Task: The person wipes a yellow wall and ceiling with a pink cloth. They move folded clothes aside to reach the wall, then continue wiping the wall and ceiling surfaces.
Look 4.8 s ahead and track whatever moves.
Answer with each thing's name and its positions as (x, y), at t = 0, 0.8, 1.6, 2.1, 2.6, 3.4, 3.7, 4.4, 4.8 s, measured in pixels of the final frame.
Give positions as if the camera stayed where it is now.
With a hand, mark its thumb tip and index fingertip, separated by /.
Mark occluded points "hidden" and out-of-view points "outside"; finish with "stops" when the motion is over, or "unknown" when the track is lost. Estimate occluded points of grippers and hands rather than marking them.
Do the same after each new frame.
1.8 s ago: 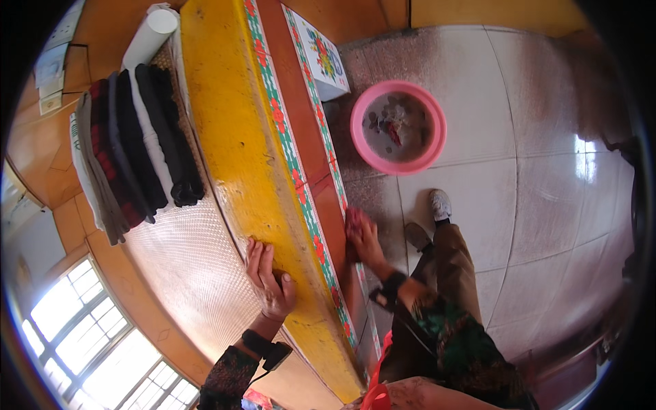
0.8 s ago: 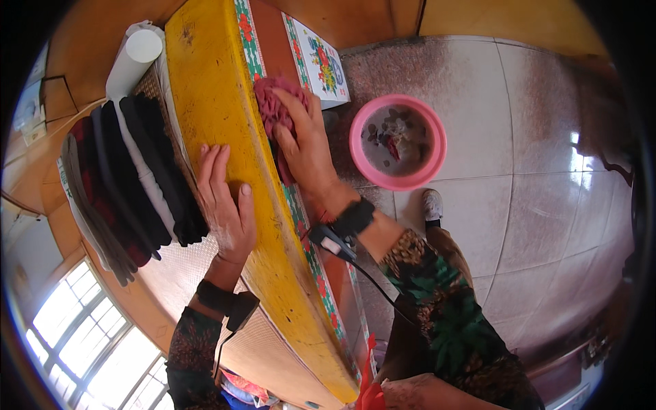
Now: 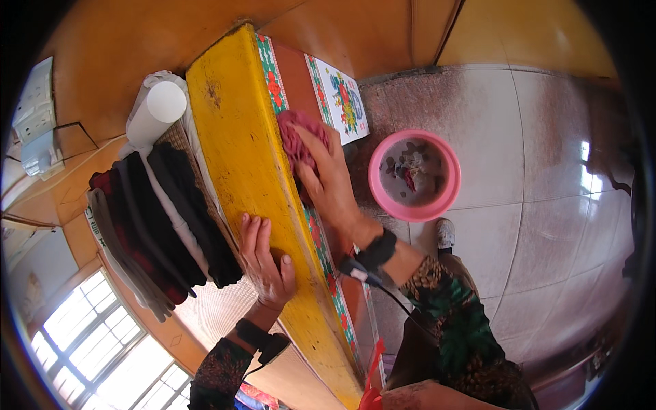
pink cleaning cloth: (300, 136) (315, 121) (308, 57) (297, 62) (321, 101) (395, 251) (271, 213) (237, 78) (297, 249)
left hand: (283, 253)/(264, 221) (285, 258)/(261, 226) (284, 261)/(262, 229) (284, 258)/(264, 226) (283, 254)/(265, 223) (306, 281)/(276, 258) (322, 308)/(294, 292) (335, 307)/(304, 286) (311, 317)/(284, 303)
right hand: (299, 146)/(289, 112) (316, 139)/(314, 113) (307, 70)/(309, 50) (299, 76)/(301, 55) (322, 115)/(322, 93) (400, 263)/(392, 235) (297, 231)/(261, 216) (252, 90)/(229, 73) (315, 263)/(288, 252)

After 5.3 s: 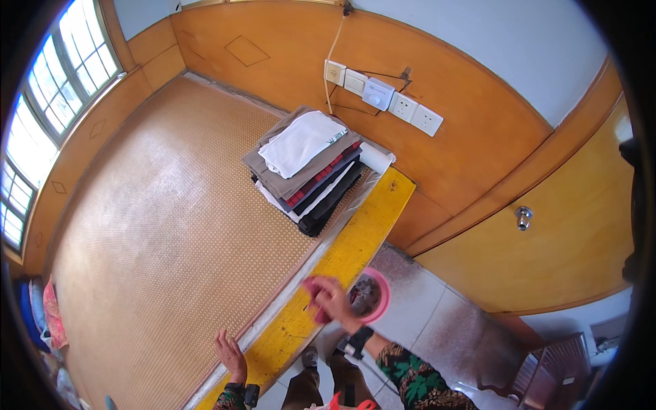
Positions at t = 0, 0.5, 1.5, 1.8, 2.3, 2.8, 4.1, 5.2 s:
pink cleaning cloth: (318, 297) (356, 245) (360, 248) (361, 247) (362, 248) (361, 247) (363, 245) (360, 254)
left hand: (232, 339)/(224, 330) (256, 298)/(248, 287) (269, 316)/(262, 302) (269, 317)/(263, 302) (271, 317)/(263, 302) (269, 319)/(263, 302) (269, 322)/(262, 304) (229, 197)/(227, 197)
right hand: (317, 295)/(312, 283) (352, 252)/(354, 238) (355, 257)/(358, 243) (355, 257)/(359, 243) (358, 258)/(361, 244) (357, 258)/(361, 243) (356, 254)/(364, 240) (349, 263)/(358, 249)

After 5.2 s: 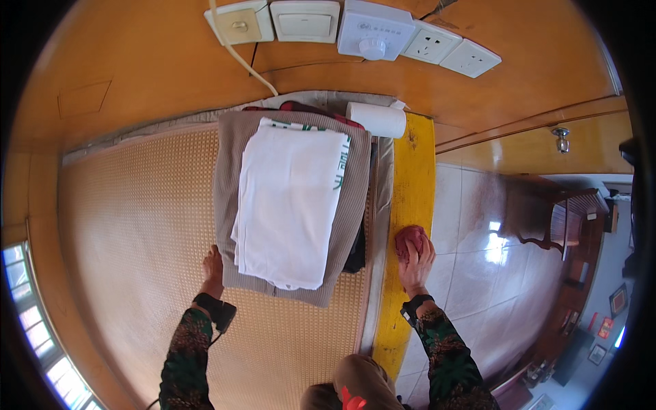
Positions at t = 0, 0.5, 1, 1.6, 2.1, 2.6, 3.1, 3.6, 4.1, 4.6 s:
pink cleaning cloth: (410, 242) (411, 248) (416, 194) (426, 76) (434, 66) (429, 67) (437, 82) (478, 60) (438, 47) (409, 17)
right hand: (402, 255)/(407, 239) (403, 262)/(407, 243) (406, 210)/(420, 185) (410, 87)/(422, 62) (414, 78)/(428, 58) (413, 73)/(423, 54) (438, 79)/(457, 65) (460, 61)/(476, 44) (430, 50)/(443, 26) (400, 39)/(399, 3)

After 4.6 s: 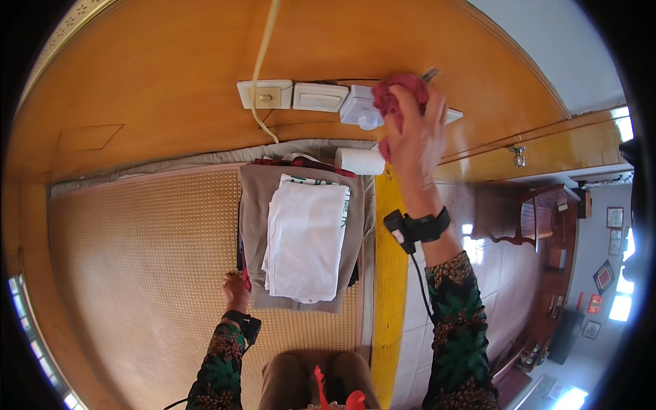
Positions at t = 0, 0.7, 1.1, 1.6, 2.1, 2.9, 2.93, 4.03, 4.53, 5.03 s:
pink cleaning cloth: (399, 99) (332, 87) (303, 80) (323, 90) (258, 135) (257, 103) (253, 103) (280, 104) (281, 116) (333, 28)
left hand: (237, 279)/(231, 275) (243, 282)/(237, 278) (244, 279)/(239, 278) (245, 279)/(240, 278) (246, 280)/(242, 279) (260, 290)/(244, 276) (256, 286)/(244, 276) (252, 283)/(246, 278) (249, 279)/(245, 277) (258, 288)/(244, 276)
right hand: (390, 115)/(393, 90) (329, 114)/(322, 87) (299, 105)/(287, 83) (313, 102)/(309, 76) (263, 152)/(245, 125) (258, 116)/(248, 96) (256, 117)/(246, 97) (281, 123)/(272, 96) (299, 130)/(289, 101) (333, 40)/(340, 3)

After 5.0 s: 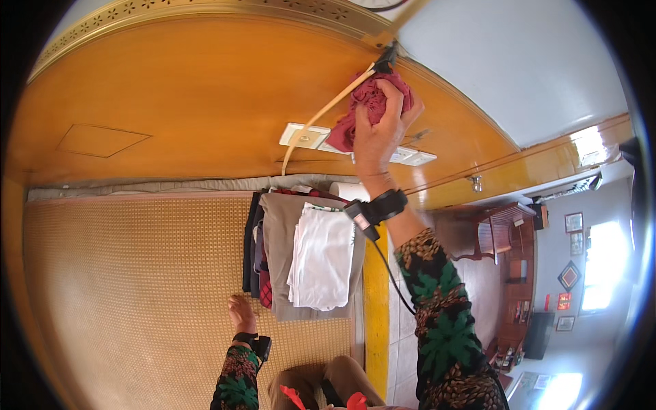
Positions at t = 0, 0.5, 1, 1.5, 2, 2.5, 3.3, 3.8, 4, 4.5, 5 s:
pink cleaning cloth: (376, 99) (399, 116) (438, 127) (468, 142) (455, 161) (424, 166) (415, 180) (283, 137) (251, 123) (301, 122) (206, 129)
left hand: (251, 312)/(237, 301) (250, 326)/(237, 310) (222, 383)/(211, 380) (210, 390)/(199, 387) (216, 387)/(209, 385) (216, 389)/(209, 389) (230, 359)/(221, 355) (198, 319)/(172, 308) (176, 308)/(151, 296) (115, 280)/(96, 275) (113, 285)/(95, 277)
right hand: (372, 106)/(386, 84) (402, 125)/(413, 105) (437, 128)/(455, 118) (469, 142)/(481, 143) (456, 161)/(467, 165) (428, 165)/(438, 166) (410, 189)/(419, 170) (291, 132)/(300, 122) (265, 111)/(295, 104) (300, 104)/(319, 96) (212, 136)/(204, 111)

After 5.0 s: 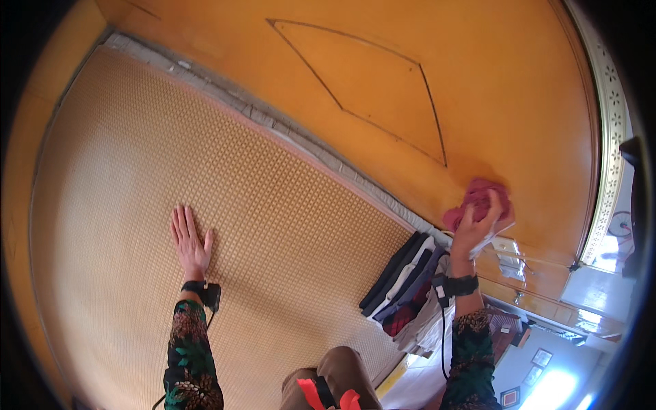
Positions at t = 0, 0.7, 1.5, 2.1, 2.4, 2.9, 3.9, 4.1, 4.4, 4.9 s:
pink cleaning cloth: (481, 203) (472, 208) (456, 354) outside hidden (520, 330) (548, 245) (511, 258) (477, 250) (466, 236)
left hand: (210, 228)/(186, 205) (207, 233)/(184, 210) (215, 215)/(194, 193) (162, 256)/(163, 229) (170, 265)/(172, 238) (165, 268)/(165, 242) (154, 257)/(155, 230) (148, 258)/(149, 236) (135, 239)/(137, 220) (65, 137)/(62, 116)
right hand: (477, 208)/(495, 196) (455, 212)/(473, 196) (450, 350)/(474, 355) outside unknown

